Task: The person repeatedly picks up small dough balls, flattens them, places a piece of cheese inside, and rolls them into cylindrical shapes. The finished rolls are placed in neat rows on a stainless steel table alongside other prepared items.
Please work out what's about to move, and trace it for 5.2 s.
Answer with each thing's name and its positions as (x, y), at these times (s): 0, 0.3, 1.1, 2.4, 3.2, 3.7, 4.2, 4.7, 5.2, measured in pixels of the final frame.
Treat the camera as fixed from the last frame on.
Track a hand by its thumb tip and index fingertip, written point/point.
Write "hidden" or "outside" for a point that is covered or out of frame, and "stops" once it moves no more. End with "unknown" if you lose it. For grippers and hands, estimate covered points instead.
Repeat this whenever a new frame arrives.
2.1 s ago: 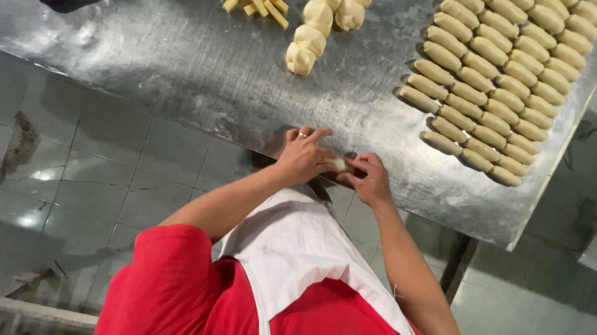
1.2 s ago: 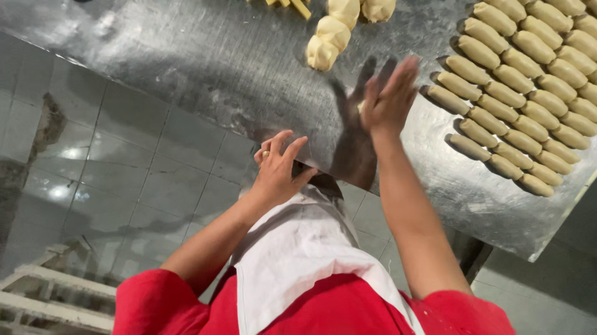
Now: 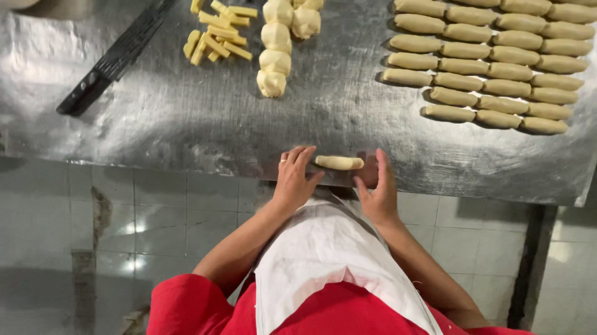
cheese-filled dough roll: (339, 163) (354, 157) (399, 104) (411, 91) stops
pale dough piece: (271, 83) (271, 83) (271, 83) (333, 141) (330, 148) (335, 139) (339, 144) (336, 145) (334, 144)
left hand: (319, 173)/(312, 147) (345, 163)/(347, 148) (392, 104)/(385, 81) (315, 171)/(320, 155) (333, 169)/(333, 158) (321, 189)/(324, 175) (220, 40)/(210, 24) (327, 117)/(322, 115) (334, 132)/(327, 124)
right hand: (355, 178)/(376, 152) (374, 163)/(374, 151) (416, 112)/(421, 96) (326, 130)/(350, 116) (311, 105)/(319, 87) (336, 185)/(334, 166) (342, 176)/(343, 165) (354, 137)/(358, 126) (349, 134)/(352, 127)

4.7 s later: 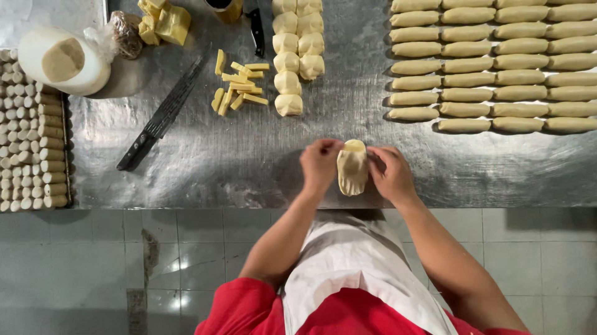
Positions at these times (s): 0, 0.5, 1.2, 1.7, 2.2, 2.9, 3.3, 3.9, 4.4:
pale dough piece: (352, 168) (351, 167) (367, 168) (361, 166) (374, 170) (355, 135) (351, 161) (357, 169) (423, 123)
left hand: (340, 144)/(336, 142) (349, 157)/(341, 150) (363, 159)/(357, 141) (355, 163)/(357, 147) (374, 162)/(374, 153) (310, 209)/(290, 189) (294, 209)/(275, 191) (339, 181)/(335, 161) (409, 130)/(407, 119)
right hand: (367, 160)/(369, 149) (364, 157)/(366, 150) (378, 162)/(385, 149) (373, 171)/(374, 158) (390, 178)/(385, 164) (337, 115)/(362, 82) (321, 181)/(336, 147) (371, 181)/(379, 155) (438, 133)/(440, 120)

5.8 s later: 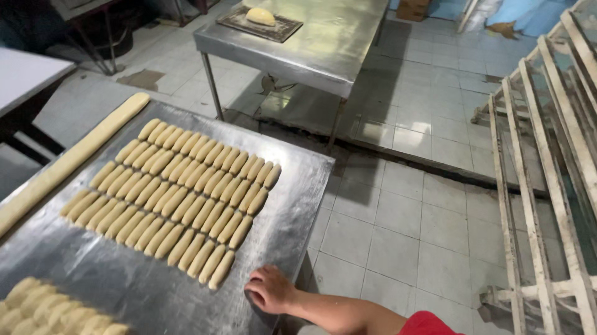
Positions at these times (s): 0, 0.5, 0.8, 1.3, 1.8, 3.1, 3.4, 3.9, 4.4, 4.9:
right hand: (252, 299)/(249, 294) outside outside outside outside outside outside outside outside outside

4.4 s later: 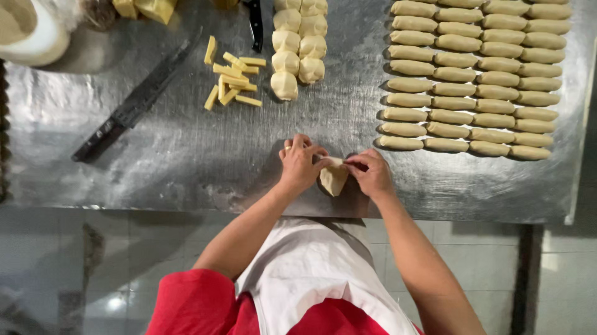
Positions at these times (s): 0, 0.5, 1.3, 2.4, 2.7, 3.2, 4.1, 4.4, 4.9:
pale dough piece: (333, 175) (337, 176) (343, 187) (340, 180) (339, 178) (359, 10) outside outside hidden
pale dough piece: outside outside outside outside outside outside outside outside (339, 75)
left hand: (331, 163)/(326, 151) (330, 178)/(330, 166) (324, 203)/(323, 169) (291, 199)/(289, 180) (324, 183)/(329, 165) (345, 17)/(346, 2) outside (290, 18)/(285, 11) (276, 155)/(275, 147)
right hand: (342, 166)/(347, 154) (348, 180)/(348, 164) (345, 200)/(352, 177) (306, 179)/(324, 147) (354, 190)/(352, 165) (376, 26)/(379, 2) outside outside (343, 66)/(350, 64)

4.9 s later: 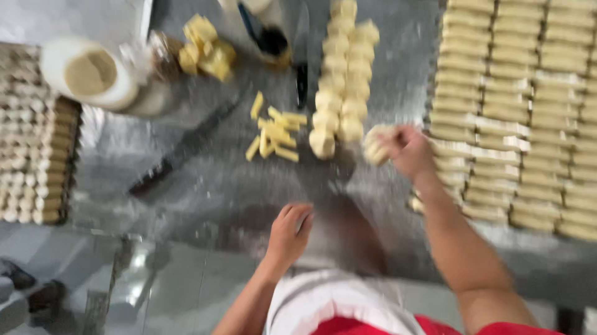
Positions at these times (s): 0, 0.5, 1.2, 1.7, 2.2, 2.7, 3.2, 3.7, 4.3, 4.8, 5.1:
pale dough piece: (379, 145) (359, 214) (366, 204) (366, 216) (364, 227) (360, 220) (355, 227) (356, 238) (341, 252) (341, 235) (345, 208)
yellow cheese stick: (264, 142) (264, 142) (264, 142) (273, 133) (369, 206) hidden hidden hidden hidden hidden hidden
left hand: (309, 216)/(308, 208) (361, 242)/(364, 219) (353, 242)/(357, 223) (276, 135)/(268, 136) (357, 204)/(352, 199) (356, 203)/(347, 190) (352, 220)/(352, 206) (351, 238)/(354, 224) (329, 269)/(325, 240) (292, 268)/(277, 244) (297, 265)/(293, 245)
right hand: (383, 132)/(390, 130) (343, 180)/(359, 156) (365, 237)/(364, 225) (362, 243)/(364, 234) (373, 208)/(377, 194) (370, 207)/(378, 198) (370, 222)/(374, 209) (369, 238)/(370, 221) (344, 259)/(358, 233) (329, 241)/(348, 208) (317, 194)/(339, 165)

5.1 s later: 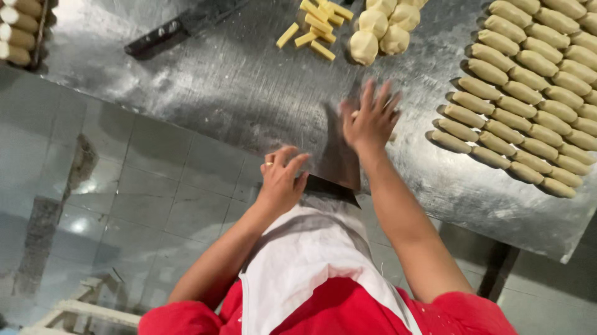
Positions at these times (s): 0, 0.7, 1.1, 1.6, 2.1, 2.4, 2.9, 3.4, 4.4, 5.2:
pale dough piece: (372, 126) (365, 172) (486, 0) outside outside outside outside hidden hidden hidden
pale dough piece: (395, 40) (395, 40) (395, 40) (395, 40) (395, 40) (395, 40) (400, 64) (386, 139) (399, 125) (379, 153)
yellow cheese stick: (287, 35) (287, 35) (287, 35) (287, 35) (287, 35) (287, 35) (287, 35) (287, 35) (287, 35) (385, 131)
left hand: (304, 176)/(307, 154) (342, 181)/(350, 165) (448, 25)/(452, 7) outside outside outside (316, 124)/(321, 117) (375, 175)/(383, 154) (356, 143)/(355, 138) (372, 136)/(376, 124)
right hand: (339, 111)/(369, 86) (371, 189)/(374, 173) (475, 36)/(486, 19) outside outside (439, 45)/(446, 29) (385, 80)/(393, 64) (383, 122)/(405, 114) (376, 169)/(382, 152) (388, 133)/(391, 124)

